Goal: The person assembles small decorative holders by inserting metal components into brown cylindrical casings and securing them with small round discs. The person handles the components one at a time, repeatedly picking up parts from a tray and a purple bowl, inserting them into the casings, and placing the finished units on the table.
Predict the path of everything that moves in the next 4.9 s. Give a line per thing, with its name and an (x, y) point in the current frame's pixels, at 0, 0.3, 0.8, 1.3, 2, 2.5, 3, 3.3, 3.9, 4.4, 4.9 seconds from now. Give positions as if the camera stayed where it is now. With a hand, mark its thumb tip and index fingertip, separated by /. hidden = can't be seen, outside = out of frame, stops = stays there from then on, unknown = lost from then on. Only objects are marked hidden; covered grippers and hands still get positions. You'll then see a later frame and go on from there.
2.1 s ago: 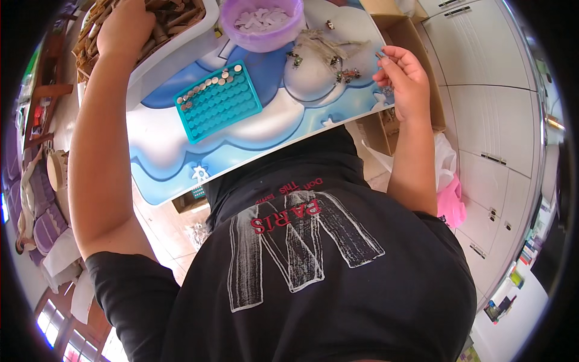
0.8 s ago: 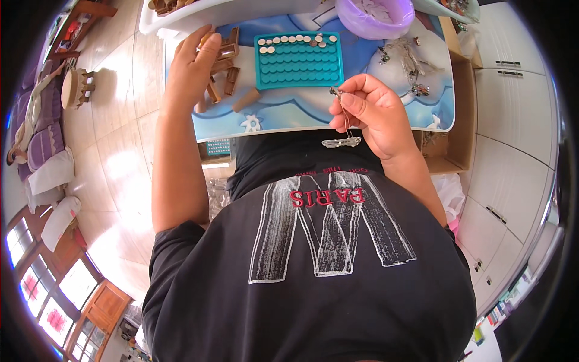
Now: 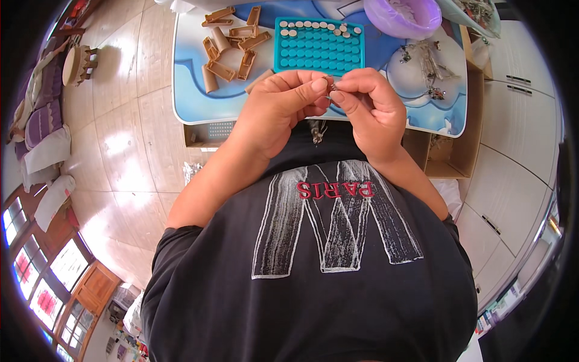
LED wire string with circuit board: (318, 129) (310, 126) (304, 135) (363, 128) (331, 142) (326, 140) (327, 142) (320, 137) (315, 133) stops
brown casing base half: (260, 81) (260, 81) (260, 81) (260, 81) (286, 105) (302, 102) (322, 98) (325, 101) (327, 101) (324, 98) (321, 96)
left hand: (319, 79)/(327, 81) (317, 79)/(324, 83) (321, 87)/(328, 92) (352, 130)/(354, 136) (285, 82)/(276, 77) (299, 121)/(290, 100) (314, 76)/(337, 78) (314, 80)/(337, 82) (320, 84)/(335, 81) (315, 78)/(335, 79) (318, 76)/(330, 78)
right hand: (333, 97)/(340, 88) (333, 97)/(336, 94) (338, 90)/(343, 84) (357, 74)/(362, 72) (342, 84)/(346, 80) (336, 86)/(339, 84) (337, 86)/(341, 81) (335, 84)/(340, 79) (338, 87)/(344, 85) (337, 86)/(344, 84) (335, 91)/(339, 87)

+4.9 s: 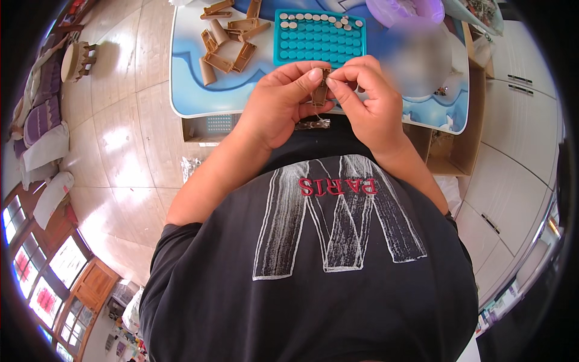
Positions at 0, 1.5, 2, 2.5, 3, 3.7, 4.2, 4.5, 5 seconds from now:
brown casing base half: (320, 88) (282, 73) (277, 62) (269, 58) (303, 86) (306, 109) (316, 94) (319, 93) (325, 93)
LED wire string with circuit board: hidden hidden hidden hidden hidden hidden (426, 48) (426, 48) (459, 65)
left hand: (316, 68)/(329, 71) (280, 62)/(284, 57) (279, 68)/(280, 58) (276, 68)/(276, 55) (311, 98)/(316, 85) (313, 119)/(318, 105) (318, 100)/(323, 93) (319, 97)/(323, 91) (326, 97)/(326, 92)

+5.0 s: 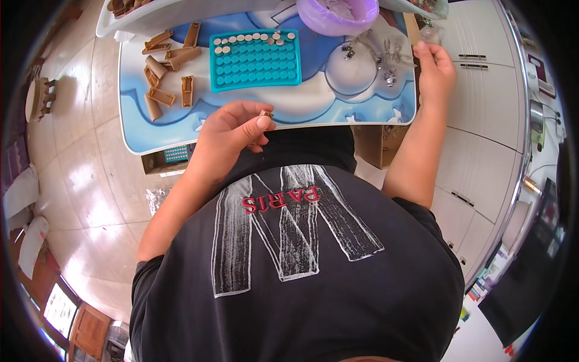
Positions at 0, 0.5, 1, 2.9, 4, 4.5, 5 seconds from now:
brown casing base half: (266, 115) (258, 121) (248, 104) (260, 102) (258, 102) (250, 92) (249, 92)
LED wire string with circuit board: (403, 60) (350, 114) (286, 160) (275, 147) (268, 152) (274, 148) (277, 150)
left hand: (268, 117)/(269, 111) (261, 105)/(271, 97) (260, 96)/(266, 102) (244, 84)/(272, 77) (247, 88)/(267, 84) (233, 80)/(250, 73) (232, 80)/(248, 73)
right hand: (420, 43)/(418, 44) (382, 66)/(371, 73) (283, 106)/(275, 117) (274, 90)/(279, 85) (270, 97)/(273, 93) (265, 114)/(270, 102) (266, 114)/(266, 108)

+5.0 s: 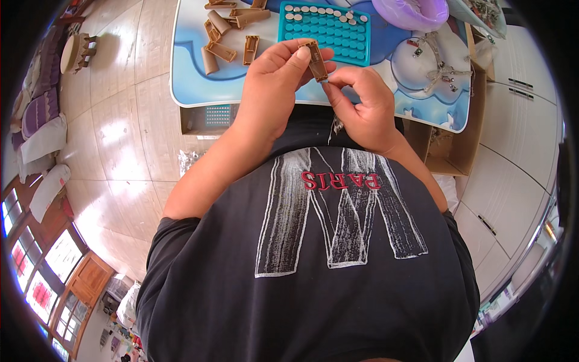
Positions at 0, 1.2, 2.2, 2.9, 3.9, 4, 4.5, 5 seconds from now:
brown casing base half: (317, 62) (303, 72) (304, 69) (304, 67) (304, 67) (303, 68) (302, 72) (293, 74)
LED wire string with circuit board: (337, 125) (302, 114) (301, 113) (303, 112) (303, 112) (302, 112) (303, 114) (297, 114)
stack of silver button batteries: (327, 11) (327, 11) (327, 11) (326, 18) (329, 25) (312, 44) (304, 58) hidden
left hand: (302, 46)/(317, 44) (294, 57)/(308, 54) (295, 55)/(309, 54) (293, 53)/(309, 54) (294, 53)/(309, 54) (294, 53)/(309, 54) (295, 55)/(310, 56) (291, 56)/(304, 57)
right hand: (329, 87)/(332, 80) (359, 27)/(362, 22) (331, 31)/(332, 23) (327, 23)/(333, 19) (330, 28)/(337, 23) (317, 44)/(325, 38) (309, 59)/(317, 54) (305, 54)/(305, 47)

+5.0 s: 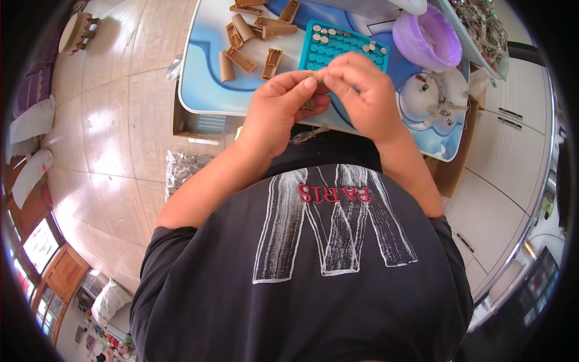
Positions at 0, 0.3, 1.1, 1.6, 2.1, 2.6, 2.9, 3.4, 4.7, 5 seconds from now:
brown casing base half: (310, 95) (312, 98) (312, 99) (325, 97) (335, 96) (349, 109) (350, 111) (356, 119) (351, 116) (341, 113)
LED wire string with circuit board: (308, 135) (308, 140) (311, 139) (321, 139) (327, 147) (330, 157) (329, 160) (327, 161) (325, 153) (320, 154)
brown casing cover half: (280, 31) (280, 31) (290, 20) (404, 105) (406, 107) (364, 114) (360, 113) (359, 119) (353, 116) (344, 114)
stack of silver button batteries: hidden hidden hidden hidden (338, 87) (355, 99) hidden hidden hidden hidden
left hand: (312, 78)/(323, 80) (313, 81)/(321, 83) (311, 78)/(323, 78) (329, 76)/(336, 74) (329, 80)/(343, 75) (347, 92)/(364, 92) (347, 94)/(363, 96) (359, 99)/(367, 101) (352, 100)/(362, 100) (343, 97)/(355, 99)
right hand: (328, 79)/(329, 71) (291, 36)/(294, 25) (301, 29)/(303, 17) (393, 112)/(410, 96) (395, 119)/(412, 95) (346, 138)/(373, 92) (345, 138)/(368, 92) (356, 121)/(364, 93) (436, 36)/(436, 34) (420, 23)/(416, 23)

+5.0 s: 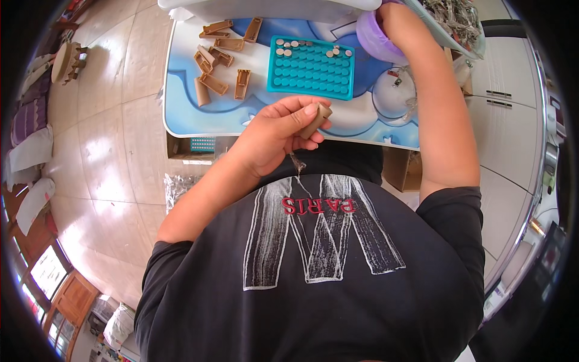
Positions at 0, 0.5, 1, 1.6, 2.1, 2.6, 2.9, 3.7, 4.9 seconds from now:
brown casing base half: (314, 121) (316, 114) (312, 112) (315, 115) (316, 116) (316, 116) (315, 116) (446, 163) hidden
LED wire string with circuit board: (298, 163) (305, 163) (310, 160) (309, 162) (307, 164) (306, 163) (299, 162) hidden hidden
brown casing cover half: (316, 121) (318, 114) (314, 112) (317, 115) (318, 116) (318, 116) (317, 116) (446, 163) hidden
small clear plastic tab: hidden (412, 23) (325, 105) (326, 108) (325, 109) (325, 107) (327, 106) hidden hidden
brown casing base half: (242, 84) (242, 84) (242, 84) (242, 84) (242, 84) (242, 84) (242, 84) (240, 75) (314, 111)
LED wire string with circuit board: hidden hidden hidden hidden hidden (418, 113) (418, 113) (418, 113) (332, 144)
left hand: (312, 105)/(326, 105) (310, 97)/(331, 101) (302, 94)/(324, 99) (307, 97)/(326, 105) (309, 97)/(326, 111) (306, 100)/(326, 107) (309, 99)/(324, 109) (244, 73)/(234, 65) (340, 115)/(343, 115)
right hand: (386, 19)/(384, 19) (414, 23)/(411, 20) (333, 109)/(340, 107) (332, 108)/(337, 105) (332, 109)/(337, 107) (329, 110)/(335, 108) (332, 109)/(335, 102) (460, 155)/(462, 152) (361, 103)/(360, 93)

